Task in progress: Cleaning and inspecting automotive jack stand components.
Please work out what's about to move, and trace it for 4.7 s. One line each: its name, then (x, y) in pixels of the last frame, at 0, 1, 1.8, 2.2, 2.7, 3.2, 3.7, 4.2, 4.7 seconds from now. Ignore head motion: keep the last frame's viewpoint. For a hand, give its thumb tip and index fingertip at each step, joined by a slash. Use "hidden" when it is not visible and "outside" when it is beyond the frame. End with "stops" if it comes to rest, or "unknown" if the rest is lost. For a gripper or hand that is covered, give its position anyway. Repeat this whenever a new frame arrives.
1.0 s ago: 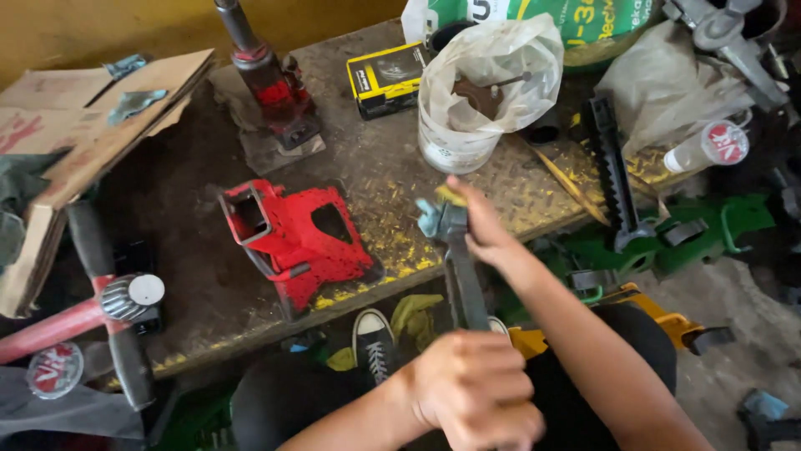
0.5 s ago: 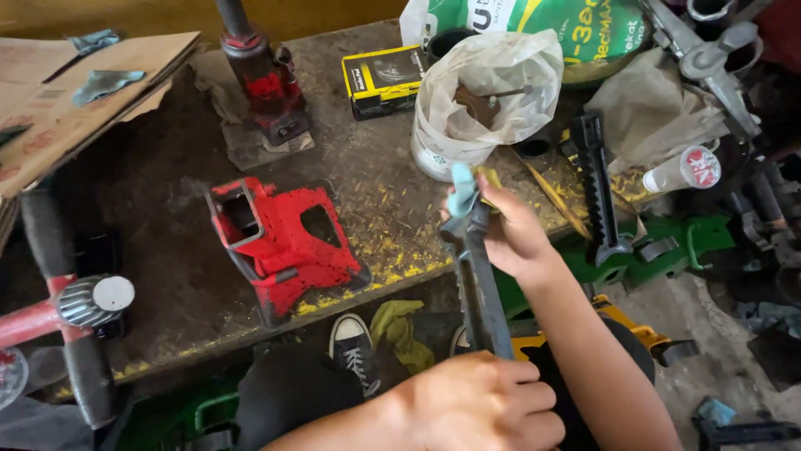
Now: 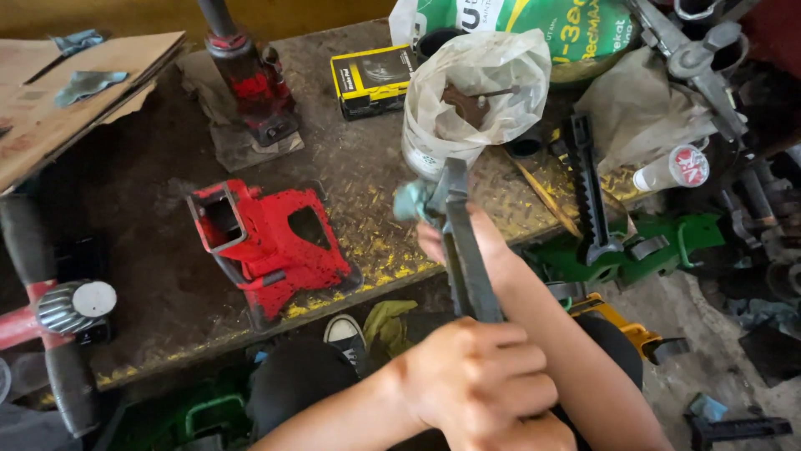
dark toothed ratchet bar: (471, 273) (466, 252) (403, 238) (399, 238) (394, 228) (407, 219) (395, 236) (392, 218) (432, 219)
yellow and blue rag bunch: (414, 203) (423, 211) (442, 200) (427, 200) (439, 211) (406, 251) (452, 213) (424, 247) (438, 230)
left hand: (526, 433)/(504, 417) (536, 414)/(512, 392) (396, 229)/(392, 235) (388, 204)/(389, 210) (378, 183)/(384, 190) (401, 174)/(406, 188) (399, 170)/(397, 186) (330, 139)/(369, 164) (415, 188)/(361, 155)
right hand: (446, 203)/(428, 212) (475, 177)/(417, 217) (439, 220)/(441, 216) (443, 226)/(443, 180) (463, 202)/(451, 188) (406, 253)/(412, 224) (474, 189)/(455, 185) (397, 256)/(417, 212) (422, 238)/(441, 206)

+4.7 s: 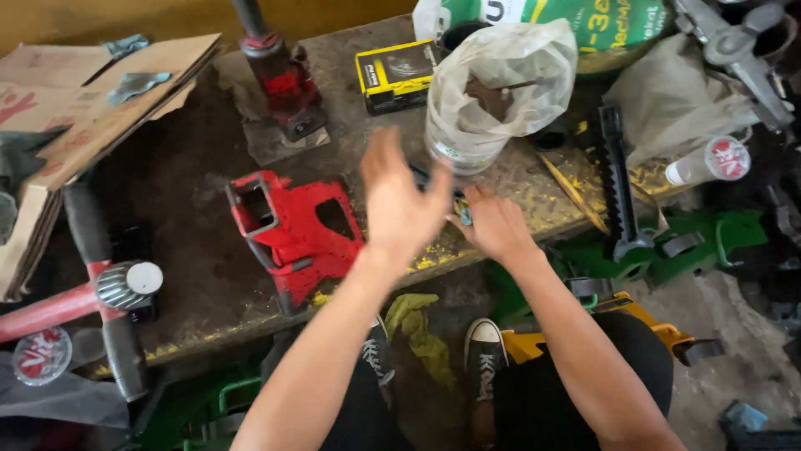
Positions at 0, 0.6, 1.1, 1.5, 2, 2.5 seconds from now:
red jack stand base: (300, 234) (300, 234) (361, 258) (412, 231) (410, 235) (408, 238)
yellow and blue rag bunch: (462, 210) (467, 206) (450, 191) (435, 204) (421, 197) (422, 204)
left hand: (441, 161)/(391, 128) (299, 201)/(258, 158) (363, 216)/(339, 187) (431, 201)/(407, 170) (443, 209)/(405, 174) (438, 219)/(407, 181)
right hand: (446, 218)/(466, 188) (455, 212)/(468, 185) (463, 181)/(462, 162) (427, 218)/(431, 190) (434, 239)/(422, 201) (431, 274)/(433, 212)

